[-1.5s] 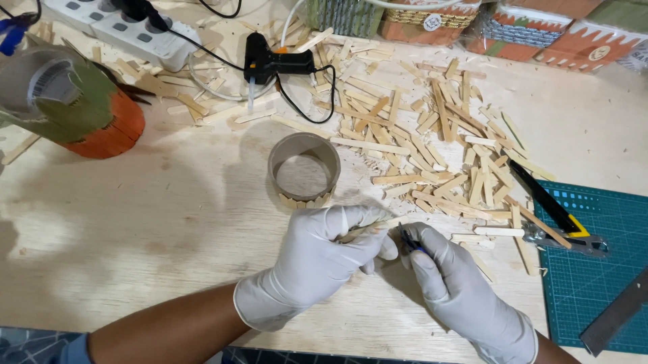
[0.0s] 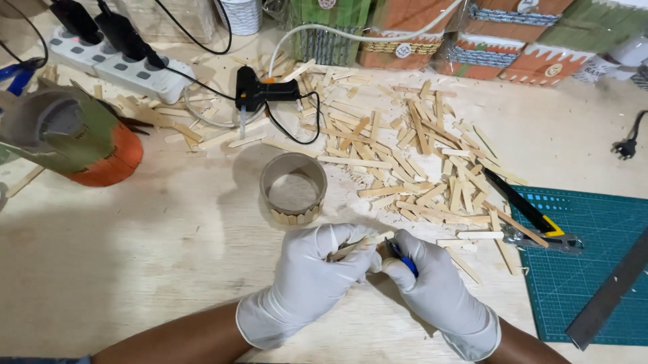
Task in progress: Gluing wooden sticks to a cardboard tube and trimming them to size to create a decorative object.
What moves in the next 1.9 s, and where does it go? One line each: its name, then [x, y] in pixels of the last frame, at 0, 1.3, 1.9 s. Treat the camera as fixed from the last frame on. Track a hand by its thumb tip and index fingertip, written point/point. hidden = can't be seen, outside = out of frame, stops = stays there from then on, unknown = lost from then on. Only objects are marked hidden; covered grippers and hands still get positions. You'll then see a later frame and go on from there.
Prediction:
small bunch of wooden sticks: [357, 246] [346, 230] [346, 232]
left hand: [370, 243]/[373, 233] [360, 228]/[362, 216] [359, 231]/[361, 223]
right hand: [384, 262]/[396, 262] [390, 254]/[399, 246] [391, 257]/[408, 259]

